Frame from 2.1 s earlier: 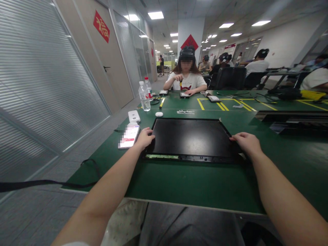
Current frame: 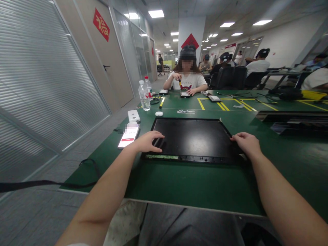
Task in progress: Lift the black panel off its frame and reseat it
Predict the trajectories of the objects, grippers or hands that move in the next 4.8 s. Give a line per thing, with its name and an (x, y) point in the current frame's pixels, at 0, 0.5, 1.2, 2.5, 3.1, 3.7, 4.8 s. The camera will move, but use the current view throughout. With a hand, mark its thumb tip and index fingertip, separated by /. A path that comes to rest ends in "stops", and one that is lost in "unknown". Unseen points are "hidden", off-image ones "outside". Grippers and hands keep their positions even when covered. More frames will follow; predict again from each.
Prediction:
left hand: (161, 151)/(165, 139) (157, 153)/(165, 138) (157, 152)/(165, 139) (149, 136)/(154, 134) (148, 136)/(150, 134) (149, 130)/(152, 127) (156, 130)/(156, 128)

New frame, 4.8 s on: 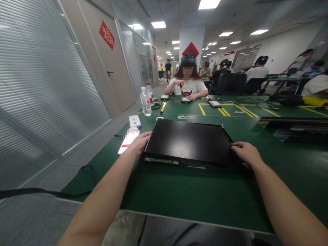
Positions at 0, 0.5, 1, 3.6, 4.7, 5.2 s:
thin black panel: (189, 141) (190, 144) (191, 139) hidden hidden (256, 132)
left hand: (157, 136)/(157, 134) (157, 139)/(153, 144) (156, 134)/(153, 137) (159, 145)/(160, 142) (159, 145)/(160, 143) (157, 142)/(159, 141)

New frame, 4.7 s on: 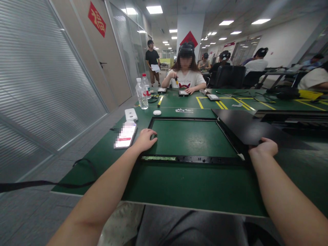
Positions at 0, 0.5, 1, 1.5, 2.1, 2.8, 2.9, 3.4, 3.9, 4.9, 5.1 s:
thin black panel: hidden (252, 125) (223, 122) (201, 129) (178, 127) (183, 129) (184, 130) (186, 132) stops
left hand: (156, 138)/(157, 136) (154, 135)/(156, 134) (148, 122)/(150, 122) (149, 126)/(154, 119) (138, 120)/(141, 111) (145, 124)/(147, 117) (148, 125)/(150, 118) (150, 127)/(152, 121) (151, 127)/(152, 121) (150, 130)/(151, 124) (150, 130)/(150, 124)

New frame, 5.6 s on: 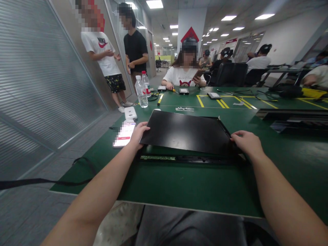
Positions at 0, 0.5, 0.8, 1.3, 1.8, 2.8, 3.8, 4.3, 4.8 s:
left hand: (150, 129)/(149, 124) (150, 129)/(149, 124) (150, 129)/(149, 124) (151, 129)/(149, 124) (150, 129)/(149, 124) (151, 128)/(149, 125) (151, 128)/(152, 123) (153, 129)/(153, 124) (153, 133)/(152, 131)

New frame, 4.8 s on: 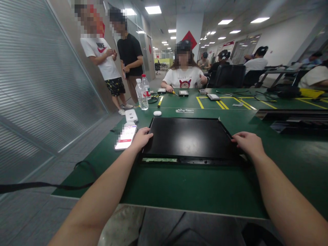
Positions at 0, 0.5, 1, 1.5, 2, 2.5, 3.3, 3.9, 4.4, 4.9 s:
left hand: (154, 135)/(154, 133) (154, 136)/(153, 134) (154, 137)/(154, 134) (154, 137)/(154, 135) (156, 144)/(157, 134) (153, 157)/(160, 136) (154, 156)/(161, 135) (155, 138)/(154, 132) (149, 138)/(154, 135) (148, 139)/(154, 135)

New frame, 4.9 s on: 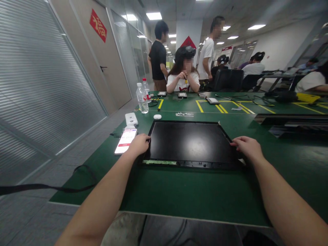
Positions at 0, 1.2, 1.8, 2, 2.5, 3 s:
left hand: (148, 143)/(154, 138) (145, 141)/(148, 140) (146, 139)/(152, 137) (147, 134)/(149, 131) (152, 135)/(150, 131) (153, 134)/(149, 129)

